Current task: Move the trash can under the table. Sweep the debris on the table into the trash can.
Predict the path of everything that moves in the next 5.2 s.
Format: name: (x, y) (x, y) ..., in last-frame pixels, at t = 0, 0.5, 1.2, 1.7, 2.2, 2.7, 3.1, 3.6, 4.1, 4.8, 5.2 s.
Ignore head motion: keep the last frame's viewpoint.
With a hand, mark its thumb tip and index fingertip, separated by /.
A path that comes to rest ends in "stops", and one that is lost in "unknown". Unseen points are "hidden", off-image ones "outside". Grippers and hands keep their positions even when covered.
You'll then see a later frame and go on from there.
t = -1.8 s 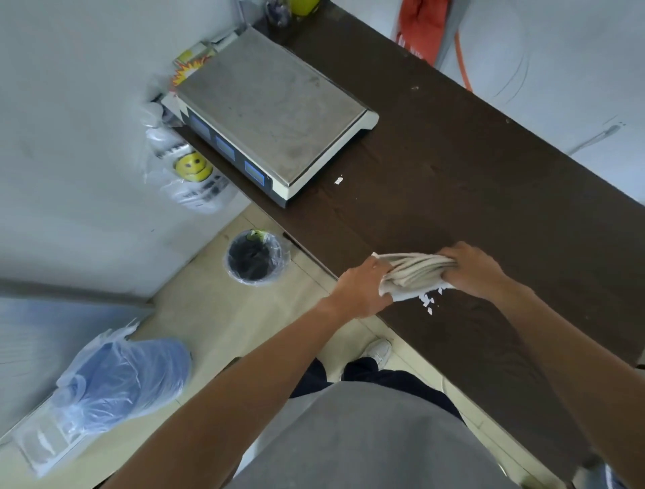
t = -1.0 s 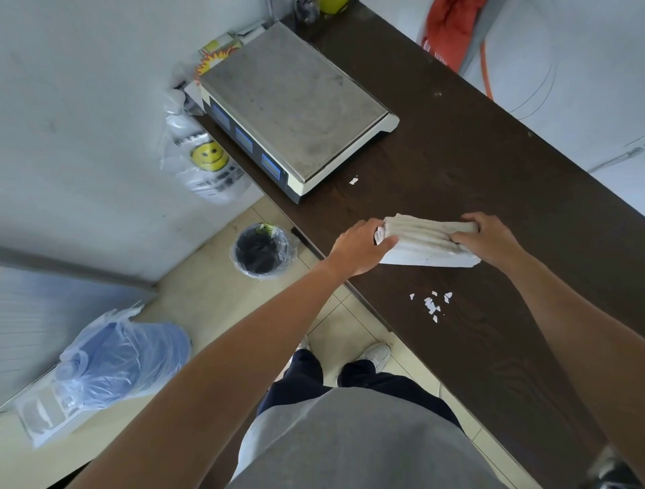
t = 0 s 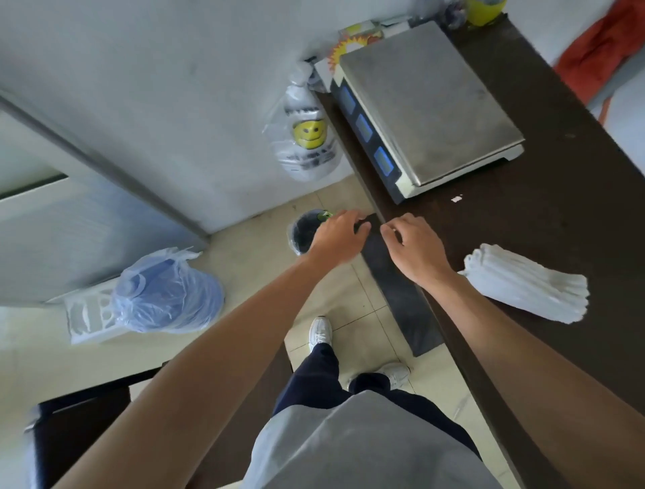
white ribbed cloth: (525, 284) (525, 284) (525, 284) (525, 284) (525, 284) (525, 284) (525, 284) (525, 284) (525, 284) (513, 280) (516, 284)
small trash can with plastic liner: (307, 232) (307, 232) (307, 232) (313, 229) (313, 248) (335, 265) (344, 302) (369, 334) (400, 359) (409, 348) (409, 341)
left hand: (364, 223)/(364, 223) (282, 233)/(286, 235) (302, 255)/(304, 248) (301, 250)/(302, 241) (292, 257)/(290, 246) (307, 265)/(291, 241) (304, 313)/(299, 308) (329, 357)/(326, 351) (363, 377)/(361, 371) (374, 342)/(371, 337) (380, 322)/(377, 315)
right hand: (386, 228)/(385, 235) (316, 255)/(320, 268) (326, 259)/(328, 267) (321, 246)/(322, 249) (331, 265)/(331, 266) (365, 287)/(365, 289) (394, 327)/(393, 328) (434, 366)/(431, 368) (531, 313)/(530, 300) (537, 300)/(549, 277) (560, 289)/(560, 270)

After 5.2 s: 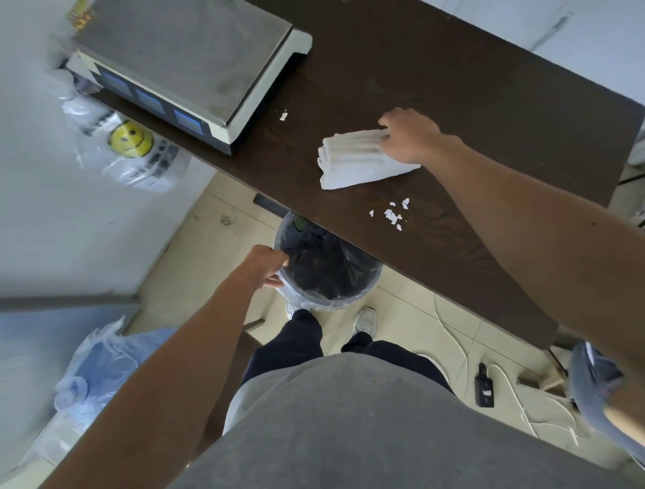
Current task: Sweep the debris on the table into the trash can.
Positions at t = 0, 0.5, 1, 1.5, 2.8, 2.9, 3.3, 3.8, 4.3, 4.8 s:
white ribbed cloth: (367, 158) (365, 166) (402, 164) (409, 176) (379, 202) (373, 210) (367, 214) (365, 238) (374, 225) (371, 227)
small trash can with plastic liner: (326, 262) (325, 254) (329, 253) (345, 265) (355, 270) (355, 270) (356, 270) (357, 275) stops
left hand: (284, 264)/(282, 260) (283, 244)/(280, 241) (289, 242)/(286, 237) (304, 253)/(299, 249) (314, 262)/(309, 258) (313, 262)/(309, 258) (314, 261)/(311, 257) (318, 264)/(314, 261) stops
right hand: (389, 140)/(385, 124) (382, 161)/(379, 131) (414, 180)/(432, 165) (418, 195)/(438, 173) (389, 221)/(396, 196) (384, 233)/(386, 208) (382, 231)/(385, 211) (378, 256)/(379, 239) (389, 240)/(402, 208) (383, 257)/(397, 210)

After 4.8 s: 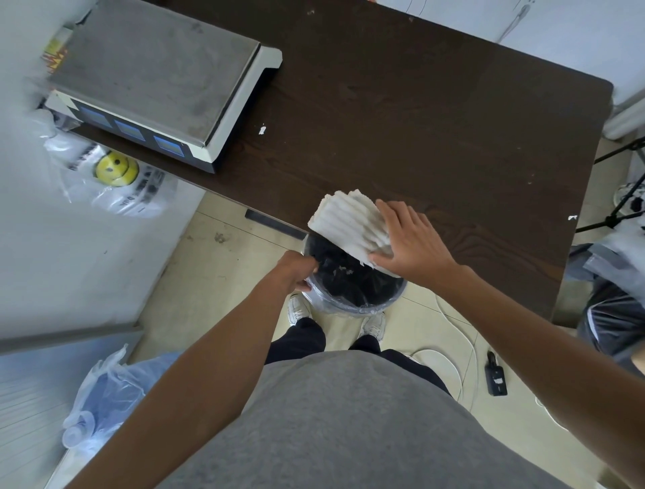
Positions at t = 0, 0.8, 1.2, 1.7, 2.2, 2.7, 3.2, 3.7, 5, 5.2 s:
white ribbed cloth: (358, 228) (359, 221) (357, 219) (356, 220) (358, 221) (358, 220) (358, 224) (362, 235) (375, 241) (379, 222)
right hand: (373, 257)/(381, 208) (368, 254)/(380, 243) (350, 236)/(377, 242) (363, 249)/(374, 235) (375, 266)/(378, 245) (354, 263)/(376, 239) (371, 221)/(385, 214) (367, 235)/(377, 226) (375, 244)/(376, 242) (379, 227)/(381, 222)

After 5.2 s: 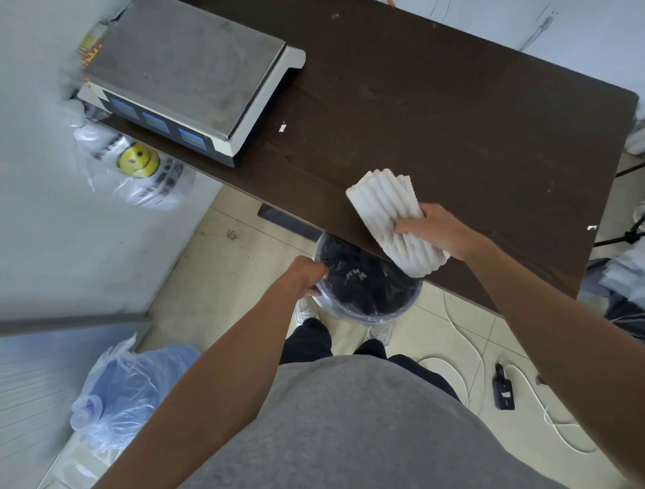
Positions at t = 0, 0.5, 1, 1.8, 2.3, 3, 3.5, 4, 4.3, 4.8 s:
white ribbed cloth: (395, 222) (377, 233) (444, 204) (478, 241) (534, 257) (497, 240) (402, 213) (326, 198) (347, 157) (294, 212)
small trash can with plastic liner: (368, 278) (367, 276) (374, 283) (428, 312) (457, 328) (424, 308) (370, 279) (335, 258) (327, 255) (318, 255)
left hand: (325, 277)/(322, 274) (325, 276)/(322, 273) (329, 279)/(325, 276) (385, 300)/(383, 300) (417, 308)/(414, 307) (380, 303)/(380, 302) (330, 284)/(329, 283) (296, 264)/(296, 266) (286, 264)/(286, 265) (282, 261)/(281, 262)
right hand: (394, 226)/(396, 222) (381, 249)/(392, 235) (447, 217)/(465, 210) (500, 266)/(520, 249) (563, 290)/(587, 269) (507, 258)/(536, 251) (414, 225)/(434, 212) (328, 206)/(341, 188) (338, 171)/(353, 148) (301, 227)/(299, 200)

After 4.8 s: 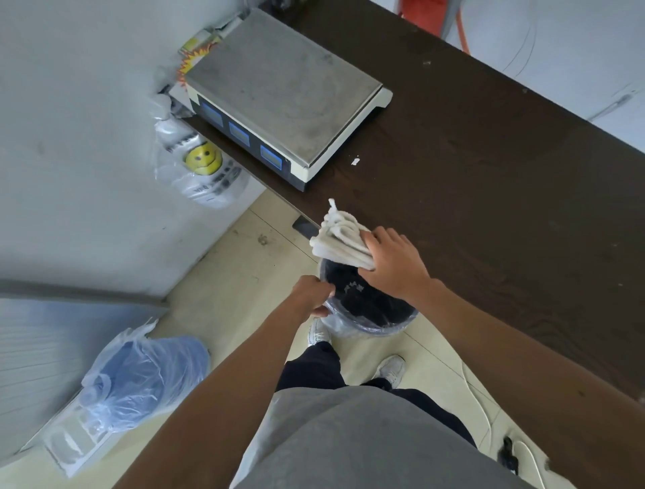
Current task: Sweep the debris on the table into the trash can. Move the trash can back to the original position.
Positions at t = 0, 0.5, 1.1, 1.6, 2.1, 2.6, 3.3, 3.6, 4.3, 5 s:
white ribbed cloth: (346, 243) (389, 211) (413, 212) (425, 224) stops
small trash can with plastic liner: (367, 295) (368, 297) (374, 303) (325, 309) (251, 288) (255, 270) (276, 276) (276, 275) (285, 268) (285, 268)
left hand: (330, 293)/(327, 293) (328, 304)/(327, 304) (337, 313)/(331, 311) (294, 334)/(292, 334) (223, 327)/(224, 323) (230, 300)/(231, 299) (254, 299)/(256, 299) (256, 298)/(258, 301) (234, 283)/(239, 281) (355, 207)/(361, 206)
right hand: (361, 267)/(364, 239) (402, 242)/(423, 215) (409, 260)/(414, 224) (343, 296)/(335, 274) (293, 279)/(283, 246) (292, 263)/(293, 256) (302, 269)/(306, 265) (300, 268)/(307, 262) (247, 251)/(253, 256) (397, 224)/(391, 191)

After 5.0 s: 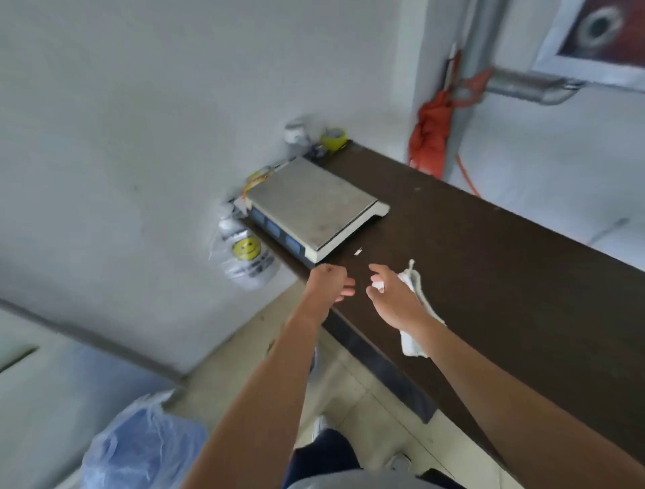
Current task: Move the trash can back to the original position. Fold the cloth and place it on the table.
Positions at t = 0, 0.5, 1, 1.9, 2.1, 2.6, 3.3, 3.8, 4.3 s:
white ribbed cloth: (415, 308) (404, 309) (414, 320) (438, 330) (439, 328) (430, 324) (439, 296) (452, 246) (454, 246)
left hand: (341, 273)/(346, 273) (398, 303)/(398, 306) (412, 300)/(407, 299) (422, 289)/(415, 277) (426, 296)/(438, 277) (419, 303)/(423, 283) (422, 250)/(420, 247) (432, 202)/(431, 202) (445, 218)/(453, 203)
right hand: (372, 288)/(370, 265) (419, 307)/(430, 291) (411, 300)/(432, 300) (479, 328)/(502, 330) (486, 317)/(494, 303) (455, 334)/(471, 312) (469, 276)/(483, 280) (474, 226)/(488, 231) (455, 223)/(475, 215)

